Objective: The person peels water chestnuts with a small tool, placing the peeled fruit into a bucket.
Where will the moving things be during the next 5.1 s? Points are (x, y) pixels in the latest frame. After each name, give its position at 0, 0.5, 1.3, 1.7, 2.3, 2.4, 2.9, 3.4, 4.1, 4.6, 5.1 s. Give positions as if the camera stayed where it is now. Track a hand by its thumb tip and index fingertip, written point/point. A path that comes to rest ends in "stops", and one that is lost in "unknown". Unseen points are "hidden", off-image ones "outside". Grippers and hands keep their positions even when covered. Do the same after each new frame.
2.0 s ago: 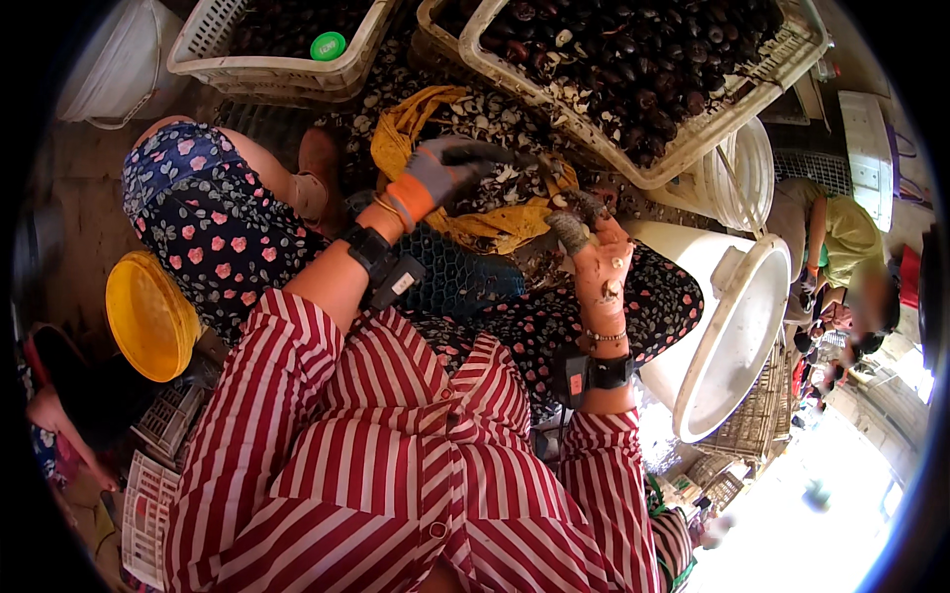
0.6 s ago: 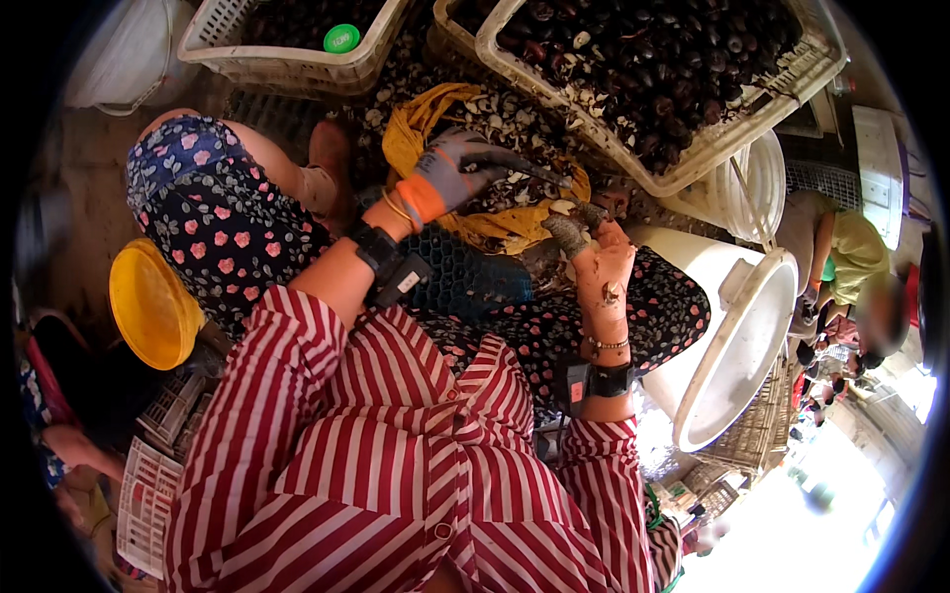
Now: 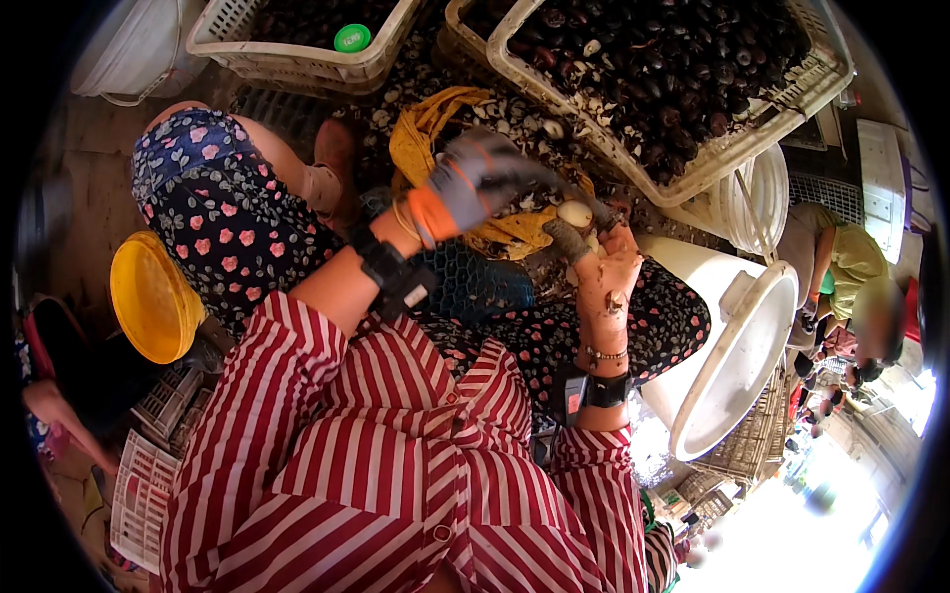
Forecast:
small peeling knife: (561, 182) (568, 199) (545, 176) (570, 198) (561, 188) (557, 185) (543, 176) (550, 185) (565, 199) (571, 212) (525, 201)
handful of peeled water chestnuts: hidden (560, 262) (551, 256) (547, 251) (553, 254) (550, 253) (547, 255) (552, 257) (546, 260) (546, 257) (609, 279)
water chestnut: (574, 213) (593, 214) (567, 213) (566, 215) (571, 212) (566, 211) (558, 215) (566, 213) (563, 217) (568, 225) (628, 236)
left hand: (513, 181)/(541, 169) (532, 194)/(558, 187) (526, 192)/(543, 177) (536, 201)/(556, 187) (528, 199)/(550, 183) (521, 193)/(540, 178) (510, 189)/(527, 172) (519, 195)/(531, 178) (526, 200)/(550, 191) (527, 204)/(542, 189) (494, 198)/(500, 195)
right hand: (563, 227)/(579, 204) (592, 219)/(577, 208) (583, 217)/(571, 208) (582, 223)/(574, 221) (583, 219)/(576, 207) (582, 221)/(574, 213) (579, 226)/(566, 212) (580, 222)/(573, 216) (586, 232)/(572, 218) (577, 224)/(564, 216) (638, 246)/(646, 223)

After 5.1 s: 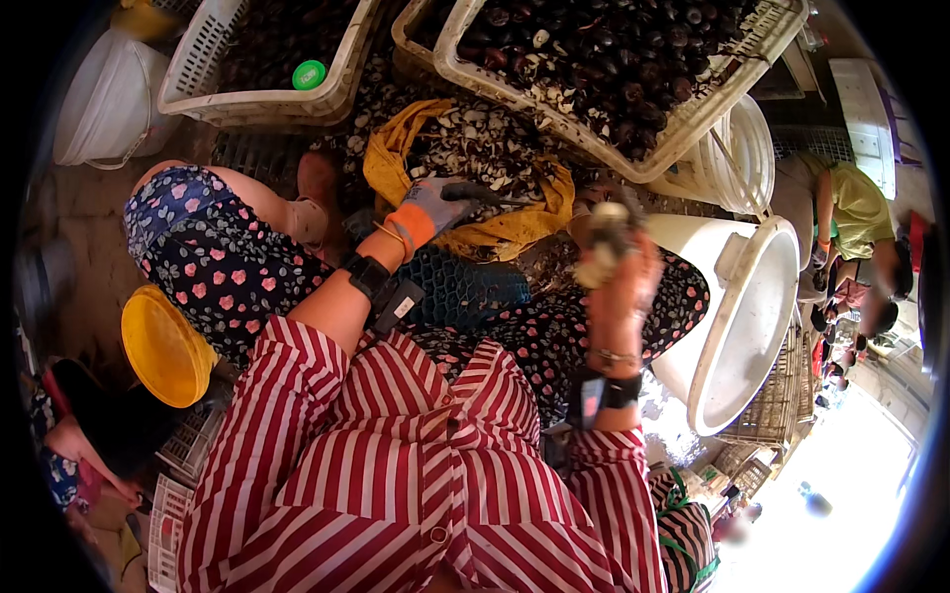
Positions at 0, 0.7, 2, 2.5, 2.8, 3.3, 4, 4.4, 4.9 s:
small peeling knife: (505, 200) (503, 188) (515, 170) (525, 159) (526, 178) (541, 189) (554, 184) (543, 174) (563, 209)
water chestnut: hidden hidden (587, 109) (513, 194) (522, 203) (559, 204) (543, 201) (535, 211) (567, 219)
left hand: (473, 203)/(479, 199) (469, 196)/(478, 182) (483, 184)/(489, 171) (499, 185)/(502, 178) (507, 189)/(513, 178) (506, 203)/(517, 179) (529, 200)/(539, 179) (513, 198)/(515, 187) (522, 211)/(537, 196)
right hand: (619, 226)/(625, 201) (610, 122)/(605, 104) (585, 117)/(593, 106) (507, 205)/(509, 195) (517, 219)/(521, 199) (548, 220)/(555, 206) (525, 218)/(541, 192) (527, 226)/(537, 198) (555, 226)/(556, 202)

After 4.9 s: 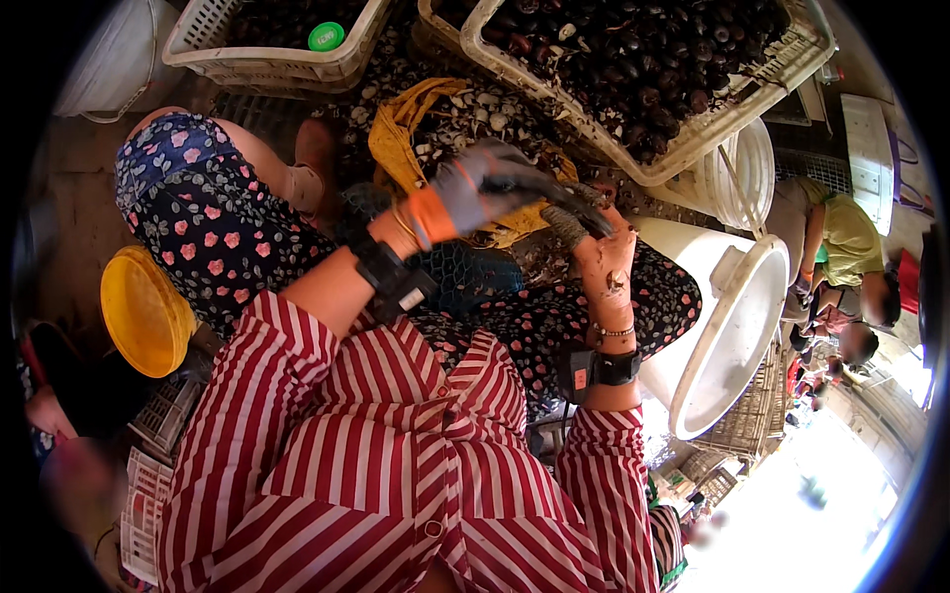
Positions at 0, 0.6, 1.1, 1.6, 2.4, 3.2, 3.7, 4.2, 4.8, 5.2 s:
small peeling knife: (570, 202) (538, 178) (512, 151) (542, 181) (554, 201) (551, 176) (544, 175) (535, 158) (553, 174) (541, 174)
water chestnut: (574, 212) (577, 206) (526, 209) (583, 198) (561, 212) (564, 207) (558, 199) stops
left hand: (529, 198)/(546, 185) (496, 175)/(510, 159) (486, 161)/(493, 145) (506, 184)/(516, 166) (508, 199)/(543, 190) (504, 179)/(535, 168) (503, 181)/(537, 168) (509, 178)/(535, 160) (501, 184)/(521, 166) (510, 188)/(526, 170)
right hand: (563, 217)/(565, 194) (563, 213)/(583, 184) (511, 222)/(518, 205) (570, 212)/(584, 182) (545, 218)/(550, 200) (538, 224)/(551, 193) (580, 202)/(572, 184) (568, 203)/(565, 183) (570, 204)/(565, 190) (566, 206)/(562, 190)

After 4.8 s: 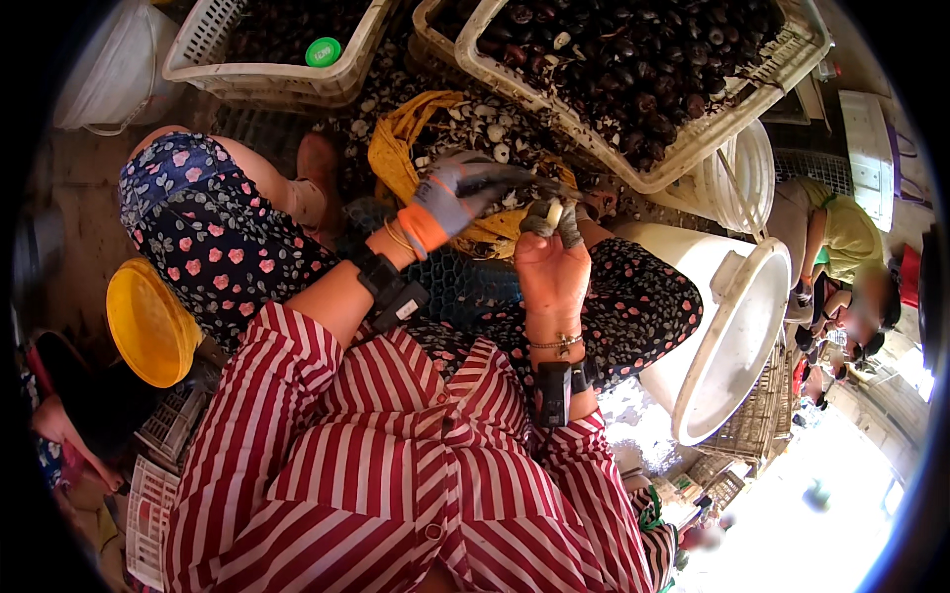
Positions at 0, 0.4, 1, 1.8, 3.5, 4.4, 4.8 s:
small peeling knife: (551, 185) (539, 186) (528, 177) (532, 188) (519, 158) (537, 166) (557, 203)
water chestnut: hidden hidden hidden hidden hidden (520, 203) (561, 212)
left hand: (499, 196)/(518, 178) (508, 201)/(524, 182) (501, 190)/(514, 169) (506, 197)/(517, 178) (481, 172)/(490, 155) (506, 185)/(506, 177) (508, 194)/(517, 174)
right hand: (568, 215)/(563, 201) (564, 217)/(559, 202) (562, 217)/(561, 198) (566, 223)/(560, 201) (593, 113)/(613, 121) (517, 223)/(523, 197) (549, 221)/(550, 201)

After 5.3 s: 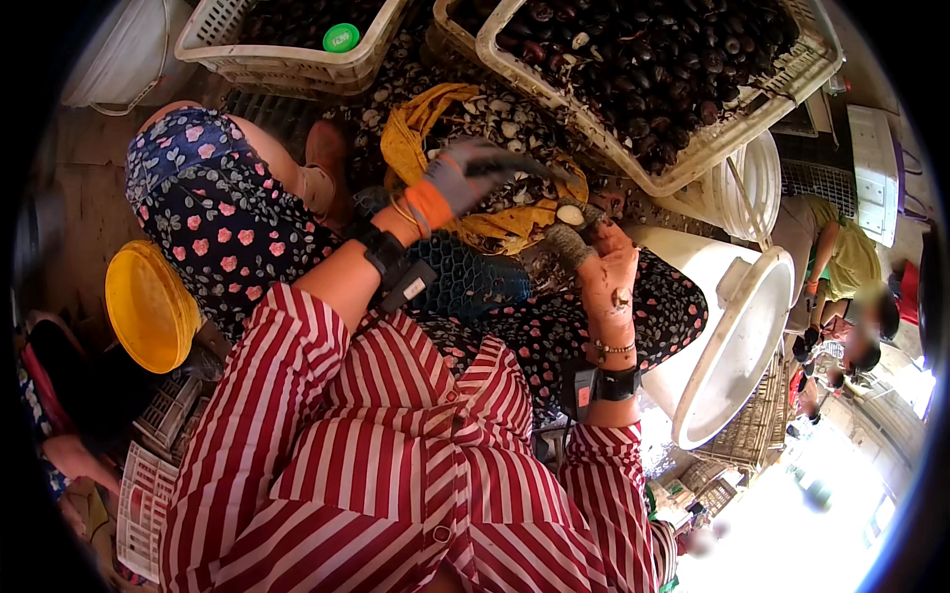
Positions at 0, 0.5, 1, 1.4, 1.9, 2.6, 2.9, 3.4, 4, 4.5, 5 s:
small peeling knife: (543, 169) (581, 193) (565, 195) (535, 154) (540, 193) (523, 158) (504, 142) (565, 201) (537, 160) (576, 214) (534, 167)
water chestnut: (570, 213) (555, 215) (586, 207) (597, 203) (579, 221) (569, 214) (570, 220) (571, 217) (578, 214) (573, 220) (571, 212)
left hand: (514, 182)/(524, 166) (552, 211)/(559, 186) (528, 189)/(537, 173) (516, 174)/(524, 157) (507, 188)/(520, 173) (507, 179)/(520, 165) (491, 163)/(503, 152) (534, 207)/(541, 187) (516, 185)/(531, 168) (530, 202)/(554, 191) (517, 188)/(541, 170)
right hand: (566, 233)/(568, 211) (546, 232)/(554, 206) (567, 224)/(576, 202) (582, 216)/(593, 197) (583, 244)/(587, 203) (560, 223)/(566, 207) (548, 238)/(562, 222) (569, 221)/(566, 212) (562, 228)/(580, 205) (592, 218)/(584, 208) (581, 215)/(576, 202)

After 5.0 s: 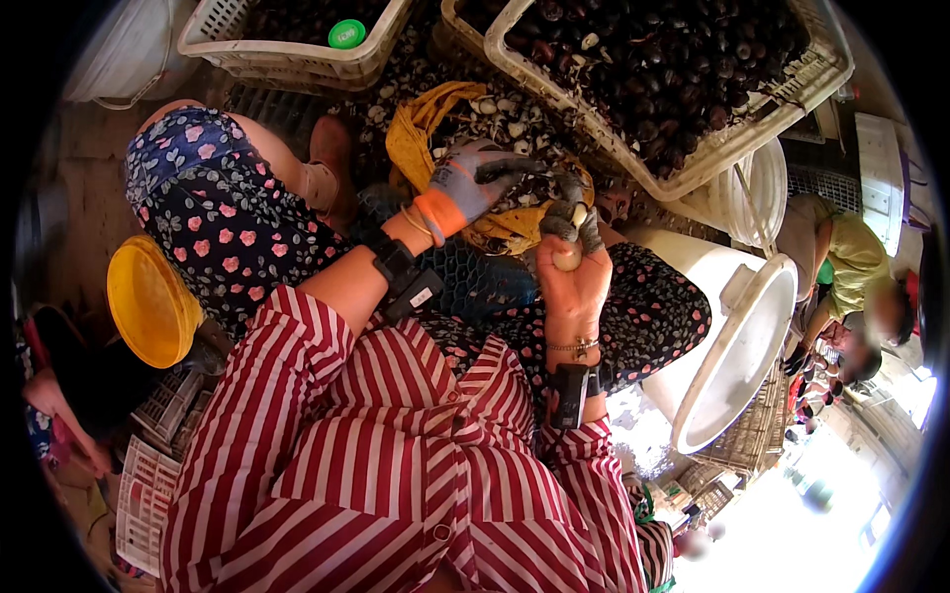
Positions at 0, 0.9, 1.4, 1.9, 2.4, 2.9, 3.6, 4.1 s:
small peeling knife: (542, 169) (563, 196) (563, 189) (544, 176) (542, 174) (556, 185) (536, 162) (541, 166)
left hand: (524, 189)/(548, 172) (527, 198)/(548, 183) (521, 192)/(546, 179) (523, 190)/(542, 175) (519, 192)/(540, 177) (535, 202)/(548, 185) (499, 169)/(505, 156) (501, 173)/(511, 158)
right hand: (588, 219)/(583, 205) (590, 216)/(588, 200) (586, 228)/(583, 214) (587, 223)/(583, 210) (586, 224)/(579, 212) (576, 222)/(568, 210) (629, 161)/(616, 164) (615, 119)/(627, 116)

